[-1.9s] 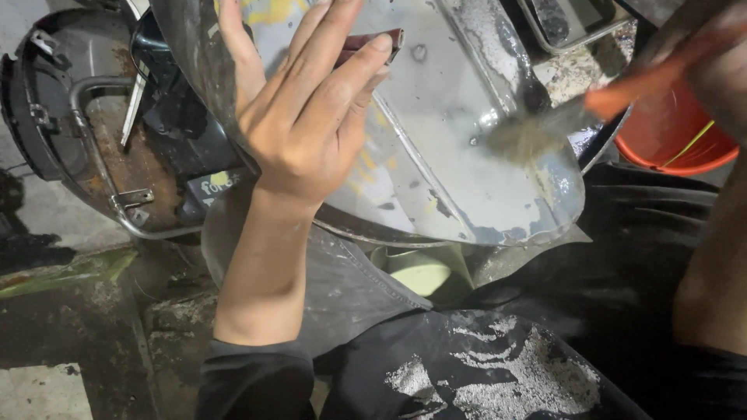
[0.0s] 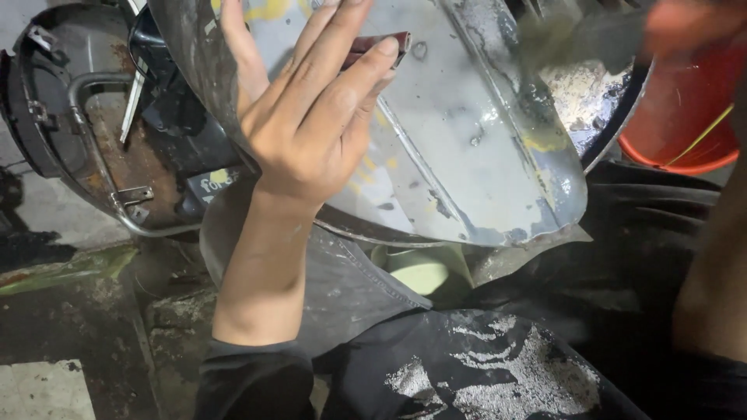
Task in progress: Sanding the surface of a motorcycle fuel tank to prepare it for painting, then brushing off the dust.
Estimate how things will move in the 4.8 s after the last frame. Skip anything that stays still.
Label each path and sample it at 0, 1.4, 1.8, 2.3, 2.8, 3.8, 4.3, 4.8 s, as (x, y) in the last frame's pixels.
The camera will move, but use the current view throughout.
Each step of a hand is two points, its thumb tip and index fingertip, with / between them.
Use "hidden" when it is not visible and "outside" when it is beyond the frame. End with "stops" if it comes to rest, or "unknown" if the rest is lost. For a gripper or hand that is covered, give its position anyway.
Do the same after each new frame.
gray metal fuel tank with patchy paint: (391, 105) (394, 94) (391, 97) (381, 92) stops
folded maroon sandpaper: (376, 47) (395, 71) (387, 67) (496, 146) (504, 118) (507, 125) (509, 132) hidden
orange-handled paintbrush: (659, 29) (585, 15) (594, 15) stops
left hand: (393, 67)/(399, 51) (419, 64)/(398, 64) (402, 74)/(389, 80) (524, 142)/(524, 138) (544, 165)/(531, 140) (533, 170)/(534, 111) (530, 113)/(515, 148) (528, 121)/(527, 144)
right hand: (613, 45)/(610, 39) (614, 44)/(594, 29) (541, 161)/(563, 123) (574, 223)/(543, 167) (573, 220)/(561, 178) (576, 219)/(545, 185) (574, 217)/(563, 187) (576, 221)/(555, 193)

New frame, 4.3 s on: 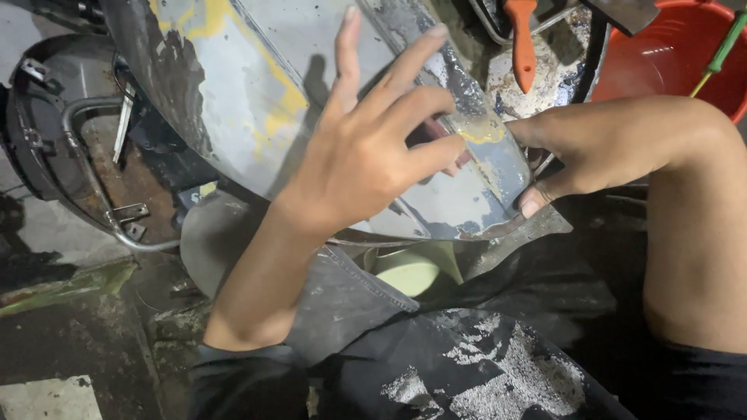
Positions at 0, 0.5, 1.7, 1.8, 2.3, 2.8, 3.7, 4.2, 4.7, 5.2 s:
folded maroon sandpaper: (434, 133) hidden hidden hidden (397, 83) (394, 84) (406, 107) (430, 137) (440, 143) (403, 103)
left hand: (454, 114)/(441, 148) (450, 122)/(449, 144) (463, 130)/(466, 154) (460, 125)/(456, 155) (451, 139)/(442, 110) (454, 126)/(424, 109) (464, 132)/(440, 128) (468, 142)/(450, 152) (489, 157)/(461, 169) (466, 126)/(440, 125)
right hand: (523, 212)/(515, 182) (525, 215)/(507, 189) (523, 212)/(526, 180) (521, 214)/(524, 177) (521, 214)/(502, 185) (518, 214)/(499, 186) (522, 212)/(536, 181) (521, 210)/(529, 180) (520, 213)/(519, 179) (519, 212)/(538, 186)

